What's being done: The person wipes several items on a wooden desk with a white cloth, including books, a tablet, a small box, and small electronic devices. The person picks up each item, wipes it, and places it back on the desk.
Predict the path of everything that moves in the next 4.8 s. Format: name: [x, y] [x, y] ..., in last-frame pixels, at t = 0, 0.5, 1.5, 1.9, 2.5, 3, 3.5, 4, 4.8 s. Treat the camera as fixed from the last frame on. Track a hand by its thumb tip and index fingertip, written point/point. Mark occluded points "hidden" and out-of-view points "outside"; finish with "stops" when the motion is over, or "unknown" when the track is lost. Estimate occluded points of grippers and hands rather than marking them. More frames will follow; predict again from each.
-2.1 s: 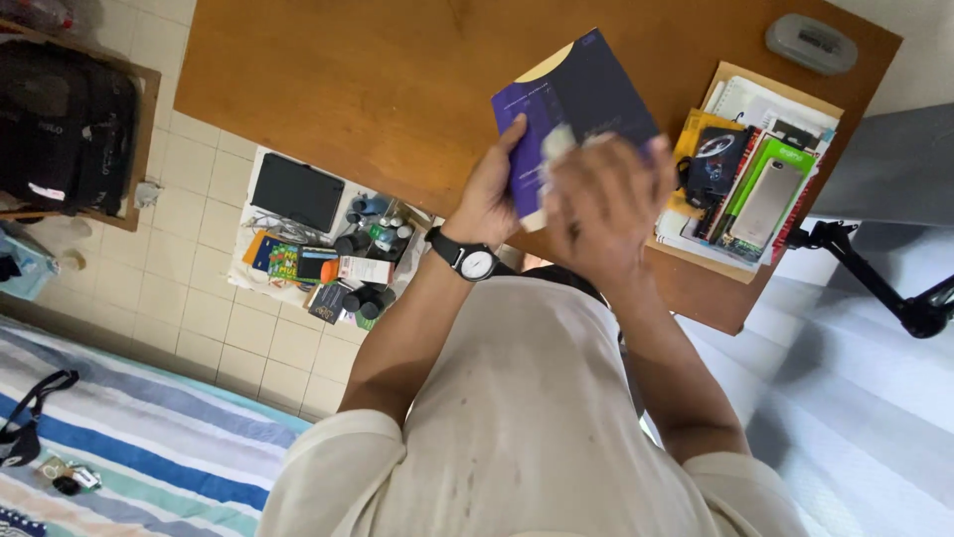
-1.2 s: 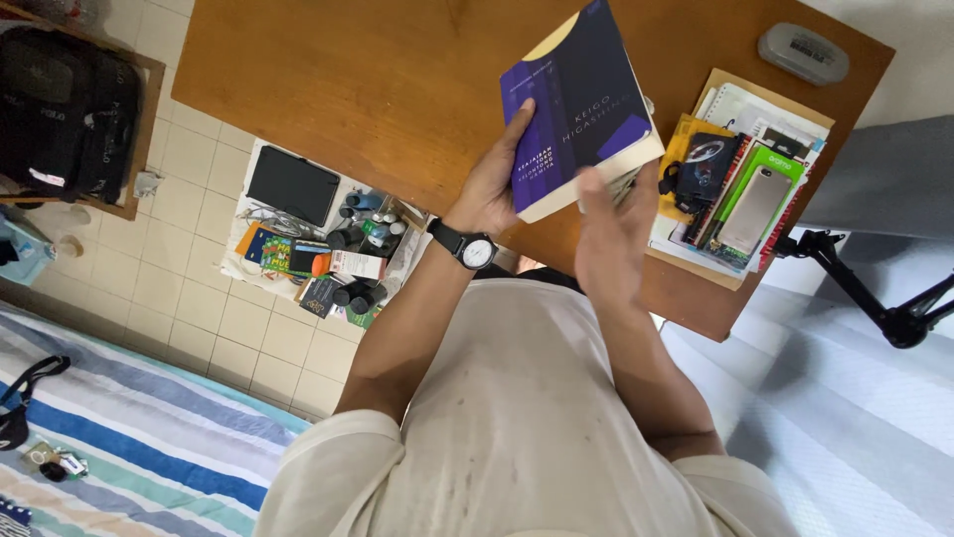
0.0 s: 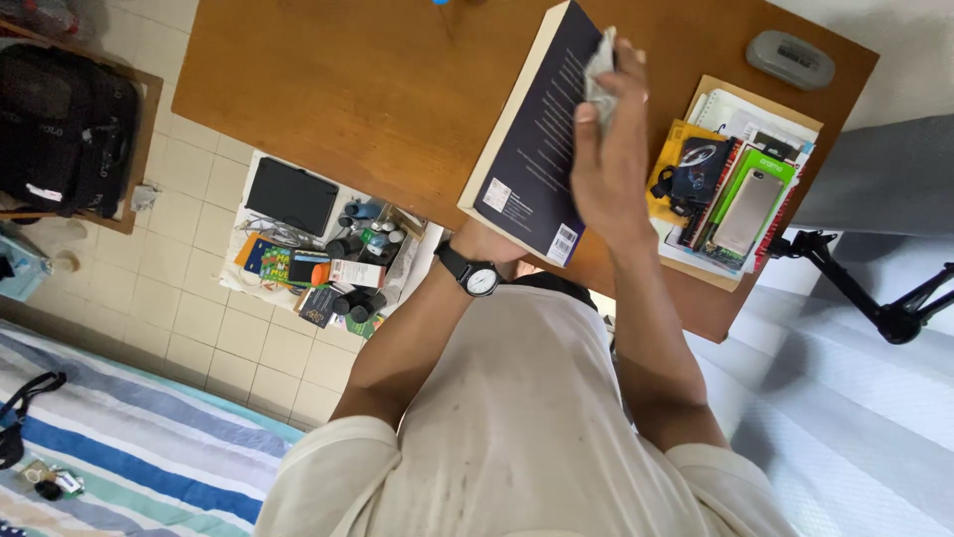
purple paperback book: [540, 134] [543, 118] [582, 136] [552, 80] [524, 123] [515, 191] [537, 225] [409, 90] outside
white cloth: [601, 78] [522, 123] [573, 64] [621, 153] [508, 175] [575, 108] [571, 139] [563, 188] hidden
left hand: [512, 118]/[556, 131] [506, 123]/[546, 131] [527, 177]/[551, 123] [503, 98]/[523, 92] [503, 96]/[553, 106] [514, 138]/[562, 148] [552, 222]/[534, 195] [377, 69]/[366, 65] outside
right hand: [588, 106]/[590, 79] [500, 199]/[505, 138] [551, 113]/[555, 54] [577, 136]/[615, 91] [499, 195]/[507, 114] [600, 87]/[591, 85] [592, 114]/[585, 129] [525, 97]/[511, 100] outside

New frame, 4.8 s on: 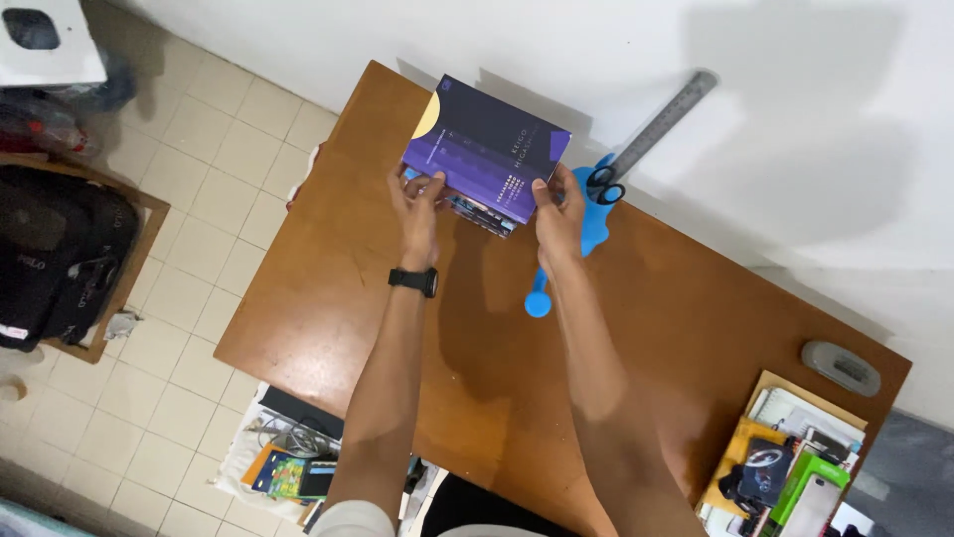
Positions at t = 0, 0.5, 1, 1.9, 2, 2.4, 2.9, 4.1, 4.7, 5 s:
black Samsung notebook: [303, 413] [303, 413] [303, 413] [303, 413] [303, 413] [303, 413] [288, 391] [289, 392] [251, 439] [298, 534]
left hand: [443, 173]/[408, 160] [433, 164]/[406, 151] [430, 169]/[406, 155] outside outside [329, 486]/[326, 475] [317, 417]/[309, 415] [321, 417]/[311, 416] [275, 462]/[275, 456] outside/[294, 517]
right hand: [539, 180]/[549, 162] [529, 178]/[551, 156] [525, 191]/[549, 168] outside outside [339, 481]/[340, 470] [331, 399]/[338, 373] [314, 398]/[341, 386] [267, 458]/[283, 454] outside

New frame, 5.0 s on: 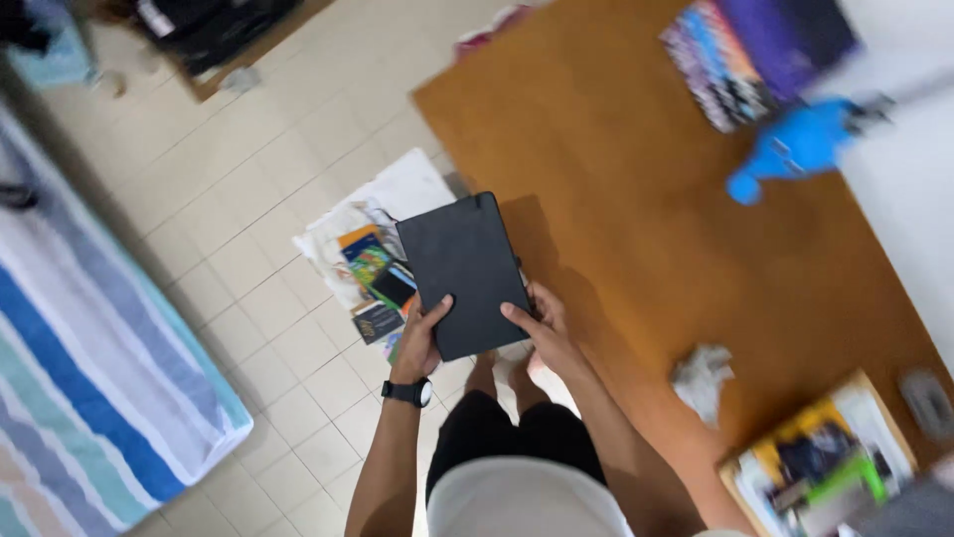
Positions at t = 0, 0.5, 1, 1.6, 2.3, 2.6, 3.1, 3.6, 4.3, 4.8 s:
white cloth: [702, 380] [695, 367] [744, 373] [728, 402] [724, 385] [820, 375] [747, 433] [754, 421] [804, 384] [759, 414]
black Samsung notebook: [465, 276] [667, 397] [773, 461] [784, 418] [728, 358] [804, 448] [787, 491] [721, 409] [749, 495] [814, 448]
left hand: [452, 294]/[442, 273] [645, 396]/[626, 364] [778, 442]/[702, 403] [781, 412]/[719, 367] [676, 334]/[677, 321] [779, 412]/[760, 401] [797, 461]/[788, 422] [748, 407]/[745, 413] [747, 464]/[752, 429] [804, 429]/[792, 391]
right hand: [493, 304]/[512, 306] [688, 391]/[703, 367] [771, 431]/[807, 403] [764, 464]/[779, 426] [728, 468]/[747, 416] [903, 425]/[883, 390] [811, 505]/[846, 469] [817, 509]/[852, 477] [858, 471]/[849, 444] [847, 469]/[848, 441]

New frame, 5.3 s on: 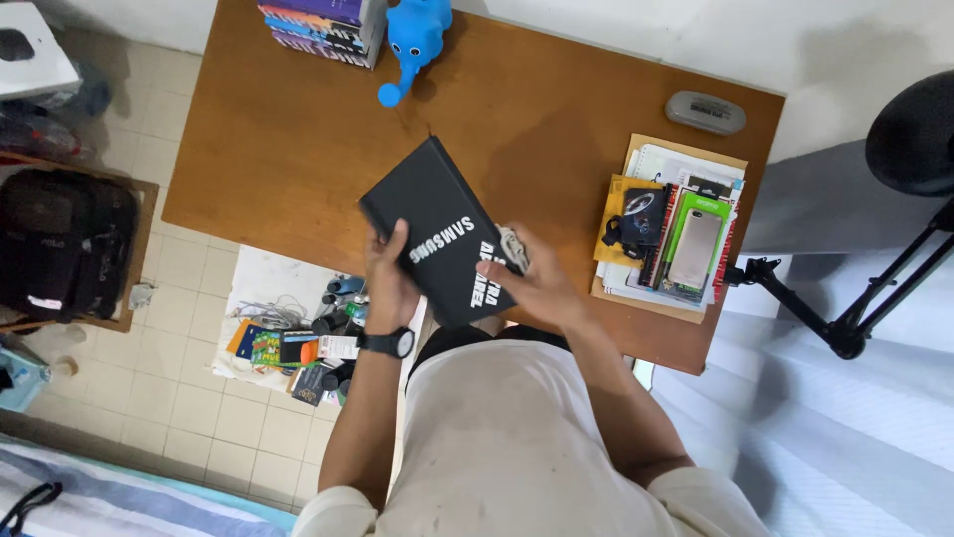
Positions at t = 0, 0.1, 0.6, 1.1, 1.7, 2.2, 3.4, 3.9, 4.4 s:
white cloth: [513, 248] [494, 252] [491, 224] [504, 238] [523, 222] stops
black Samsung notebook: [440, 231] [447, 211] [462, 264] [410, 253] [348, 117] outside outside outside outside
left hand: [404, 216]/[391, 201] [427, 218]/[371, 207] [422, 276]/[439, 260] [386, 269]/[390, 256] [298, 101]/[308, 106] outside outside [279, 82]/[276, 84] [395, 326]/[391, 319]
right hand: [471, 274]/[480, 241] [478, 267]/[490, 233] [485, 265]/[473, 223] [501, 243]/[497, 226] [361, 119]/[373, 104] outside outside [325, 56]/[326, 29] [394, 316]/[384, 315]

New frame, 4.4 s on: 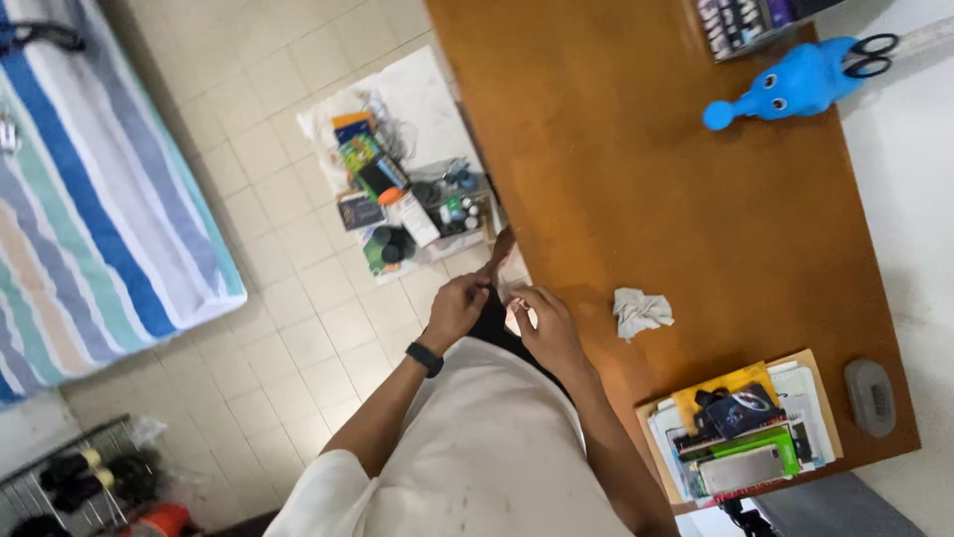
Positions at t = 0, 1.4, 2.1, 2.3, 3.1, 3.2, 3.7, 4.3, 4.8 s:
white cloth: [641, 312] [641, 312] [641, 312] [641, 312] [641, 312] [641, 312] [641, 312] [641, 312] [622, 305]
small black and white box: [417, 219] [417, 219] [417, 219] [417, 219] [409, 214] [408, 215] [408, 225] [471, 280] [547, 302]
left hand: [488, 290]/[489, 280] [322, 217]/[328, 206] [345, 244]/[350, 237] [362, 261]/[365, 254] [376, 289]/[382, 281] [374, 289]/[380, 281] [368, 273]/[374, 265] [458, 245]/[466, 240] [559, 280]/[563, 273]
right hand: [513, 305]/[506, 293] [399, 207]/[394, 200] [433, 252]/[429, 245] [435, 254]/[434, 247] [405, 237]/[415, 209] [404, 236]/[415, 209] [398, 239]/[415, 220] [509, 299]/[527, 287] [627, 322]/[634, 308]

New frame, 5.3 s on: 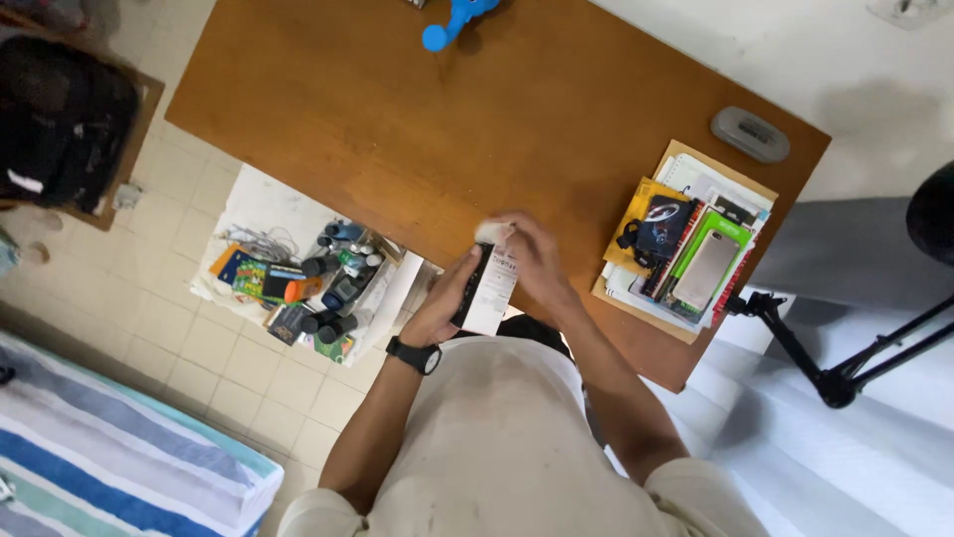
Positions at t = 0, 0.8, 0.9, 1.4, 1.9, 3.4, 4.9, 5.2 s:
white cloth: [493, 233] [454, 226] [456, 226] [453, 235] [469, 254] [409, 226] [613, 148] [613, 148]
small black and white box: [486, 288] [439, 249] [433, 256] [440, 242] [442, 221] [438, 201] [742, 76] [762, 48]
left hand: [485, 241]/[492, 241] [439, 212]/[449, 195] [428, 204]/[452, 186] [453, 200]/[470, 191] [433, 188]/[467, 208] [431, 189]/[455, 203] [712, 88]/[693, 75] [714, 91]/[718, 71]
right hand: [503, 227]/[494, 218] [459, 243]/[453, 199] [465, 239]/[458, 194] [461, 244]/[445, 235] [476, 262]/[452, 240] [425, 233]/[400, 204] [688, 125]/[726, 108] [713, 93]/[740, 78]

